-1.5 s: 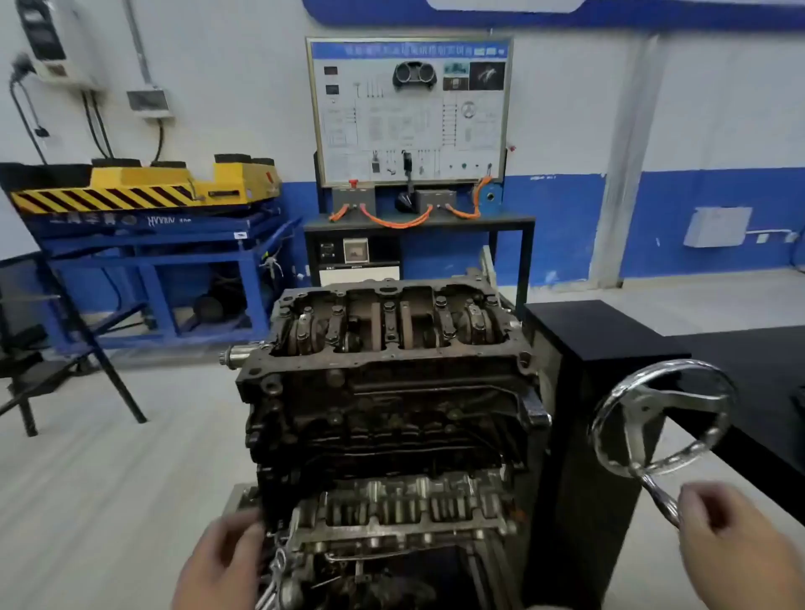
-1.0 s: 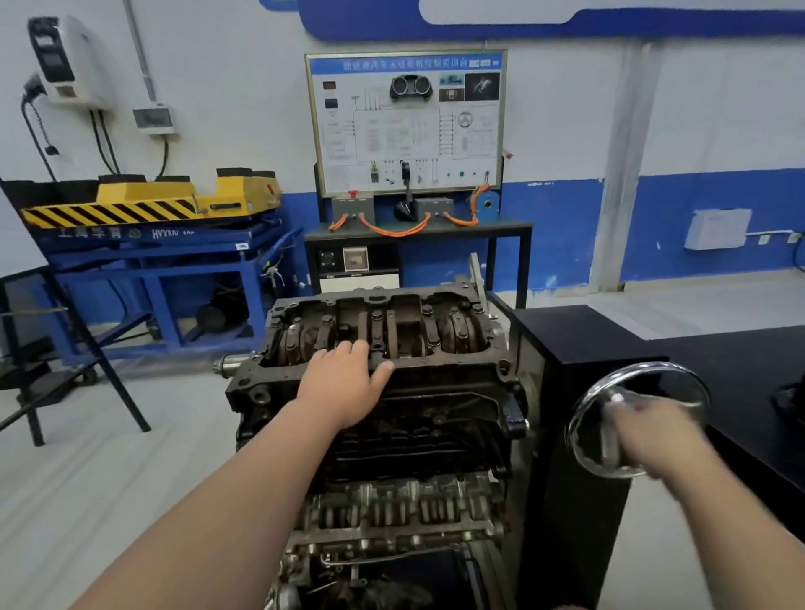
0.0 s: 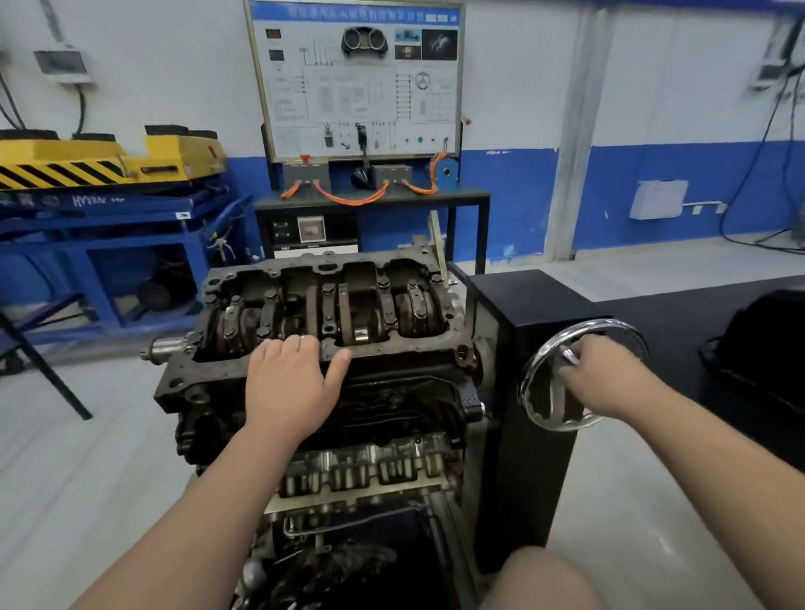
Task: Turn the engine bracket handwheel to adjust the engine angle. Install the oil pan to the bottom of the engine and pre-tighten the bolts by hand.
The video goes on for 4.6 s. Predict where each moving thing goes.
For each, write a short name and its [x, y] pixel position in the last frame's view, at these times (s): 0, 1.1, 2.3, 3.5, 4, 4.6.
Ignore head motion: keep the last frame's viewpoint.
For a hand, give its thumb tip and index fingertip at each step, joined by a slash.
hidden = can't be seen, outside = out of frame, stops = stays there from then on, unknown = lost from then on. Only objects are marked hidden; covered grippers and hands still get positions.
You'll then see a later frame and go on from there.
chrome handwheel: [581, 372] [571, 382] [586, 378] [601, 380] stops
engine block: [330, 371] [333, 364] [331, 380] [662, 419] stops
left hand: [346, 350]/[314, 365] [343, 375]/[320, 387] [346, 454]/[323, 433] [681, 415]/[646, 364] outside outside
right hand: [561, 370]/[573, 374] [574, 350]/[580, 342] [624, 389]/[645, 366] outside outside outside

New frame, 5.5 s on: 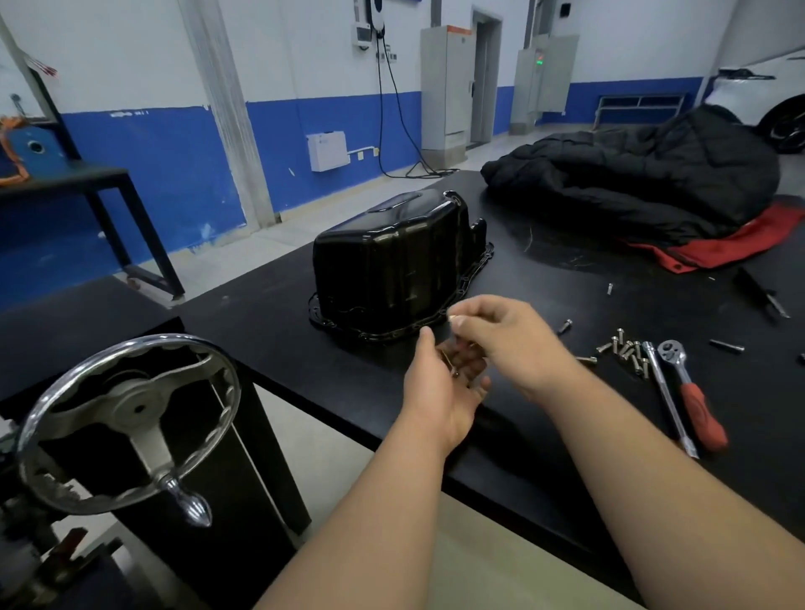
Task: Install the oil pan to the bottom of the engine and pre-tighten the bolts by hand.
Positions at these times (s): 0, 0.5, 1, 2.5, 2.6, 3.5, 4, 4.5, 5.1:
black oil pan: [398, 268] [398, 268] [389, 268] [355, 261] [299, 246] hidden hidden hidden hidden
left hand: [429, 326]/[470, 332] [447, 346]/[461, 337] [372, 325]/[388, 342] [192, 133]/[207, 216] [30, 119]/[86, 244] unknown
right hand: [450, 321]/[445, 319] [440, 262]/[434, 246] [379, 228]/[400, 210] [466, 155]/[456, 196] [427, 111]/[424, 171] unknown

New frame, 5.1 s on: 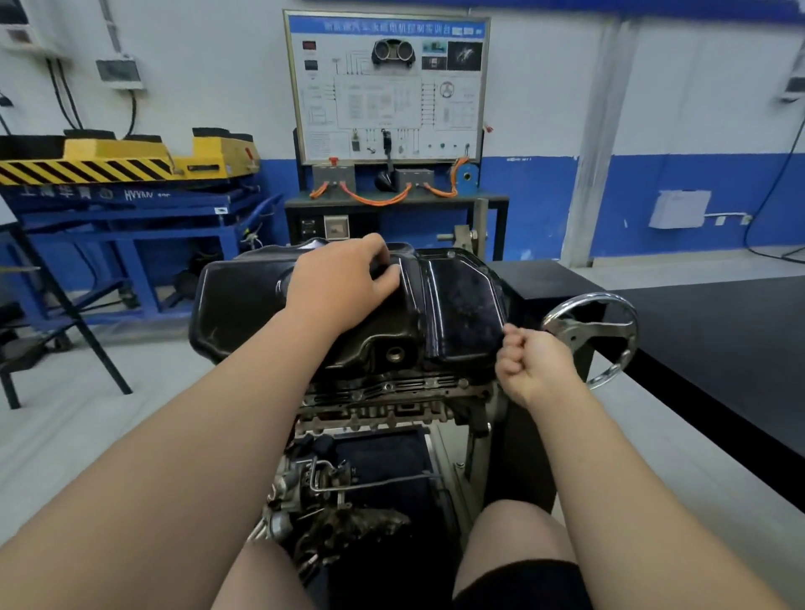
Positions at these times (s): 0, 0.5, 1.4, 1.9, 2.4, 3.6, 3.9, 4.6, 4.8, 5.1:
black oil pan: [355, 317] [360, 321] [337, 314] [338, 320] [337, 322] [337, 327] [336, 323] [333, 315] [332, 319] [332, 325]
small steel bolt: [507, 328] hidden hidden hidden hidden hidden [496, 400] [458, 387] stops
left hand: [398, 263]/[382, 263] [403, 274]/[385, 276] [362, 259]/[341, 270] [372, 264]/[352, 272] [367, 268]/[344, 280] [368, 271]/[344, 282] [368, 263]/[341, 273] [365, 250]/[334, 263] [366, 254]/[338, 267] [366, 263]/[339, 274]
right hand: [512, 338]/[504, 326] [489, 318]/[503, 332] [467, 311]/[477, 323] [474, 319]/[488, 326] [472, 320]/[486, 326] [497, 416]/[497, 387] [489, 413]/[484, 385] [455, 387]/[462, 377] [449, 382]/[454, 386] [450, 386]/[449, 378]

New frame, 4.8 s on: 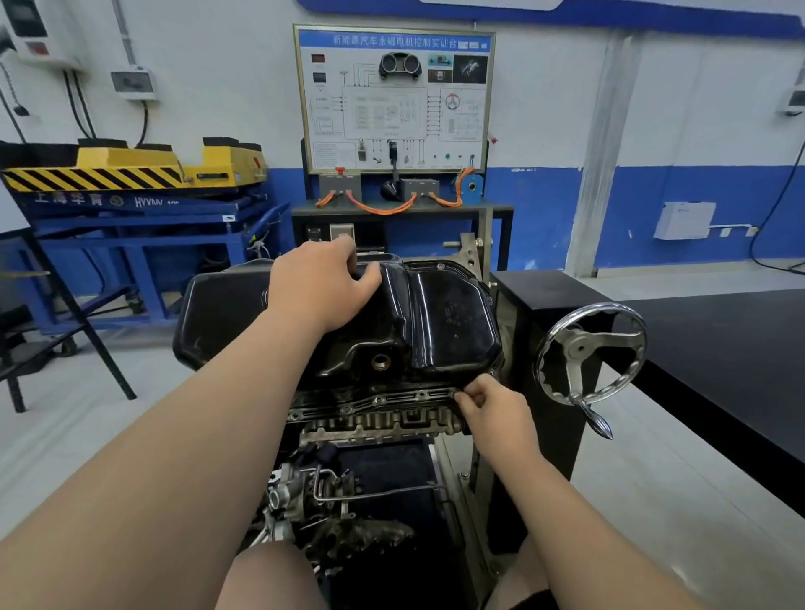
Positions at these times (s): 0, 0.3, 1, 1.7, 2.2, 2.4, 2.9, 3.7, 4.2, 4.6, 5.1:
right hand: [457, 391]/[462, 395] [458, 395]/[456, 387] [454, 393]/[453, 412] [457, 400]/[455, 393] [458, 399]/[456, 392] [457, 405]/[455, 394] [458, 394]/[455, 403] [453, 395]/[458, 403] [455, 390]/[457, 412] [451, 389]/[459, 413] [453, 402]/[459, 400]

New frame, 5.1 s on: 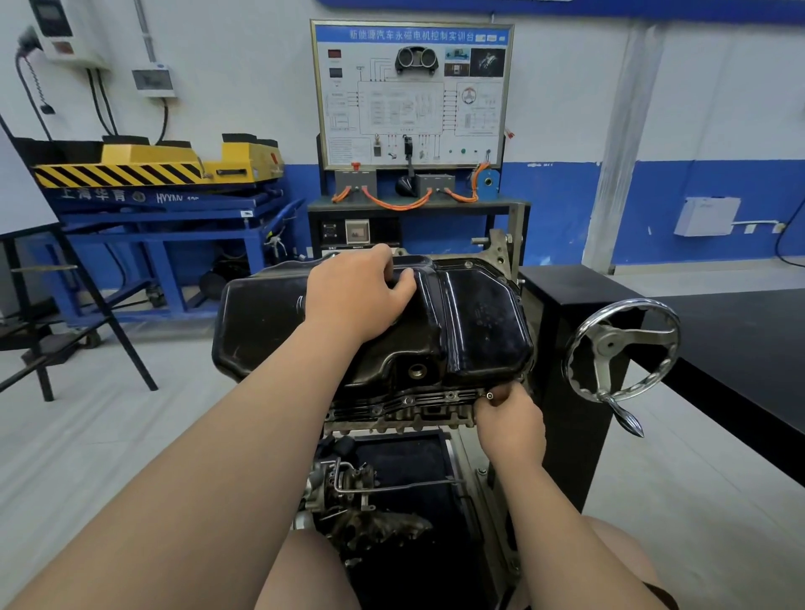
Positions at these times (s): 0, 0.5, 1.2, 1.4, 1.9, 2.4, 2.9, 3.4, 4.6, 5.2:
left hand: [409, 268]/[385, 281] [410, 268]/[385, 281] [408, 269]/[385, 282] [408, 269]/[384, 283] [410, 272]/[385, 285] [409, 271]/[385, 285] [394, 256]/[377, 279] [222, 300]/[233, 312] [210, 339]/[254, 348] [203, 341]/[251, 348]
right hand: [482, 398]/[488, 396] [484, 396]/[491, 402] [482, 393]/[489, 412] [486, 383]/[489, 412] [486, 393]/[493, 413] [483, 386]/[494, 420] [413, 346]/[425, 323] [349, 405]/[342, 295] [350, 390]/[358, 294] [347, 389]/[353, 293]

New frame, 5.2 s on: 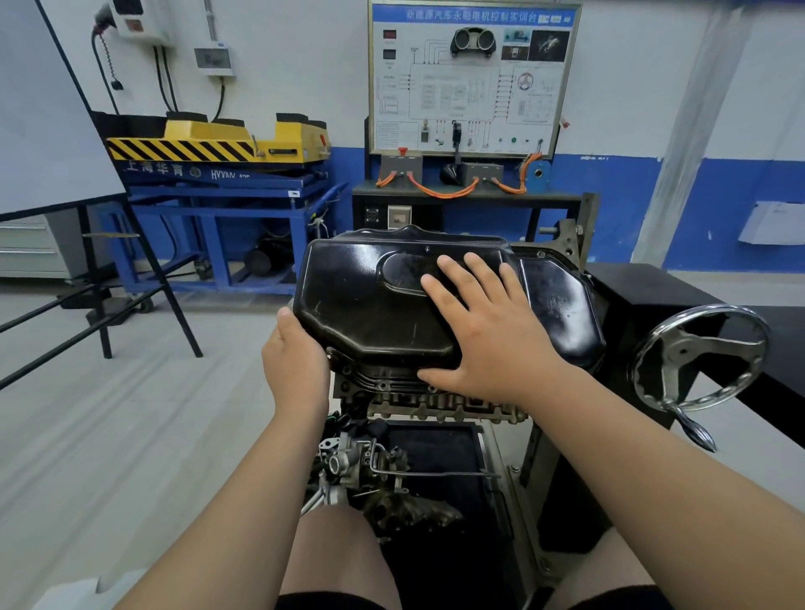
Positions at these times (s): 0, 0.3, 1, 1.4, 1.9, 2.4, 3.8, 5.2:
left hand: [281, 310]/[326, 321] [283, 309]/[326, 321] [387, 417]/[398, 413] [378, 389]/[389, 387] [381, 405]/[386, 387] [386, 386]/[388, 386] [386, 388]/[390, 389] [392, 396]/[402, 388]

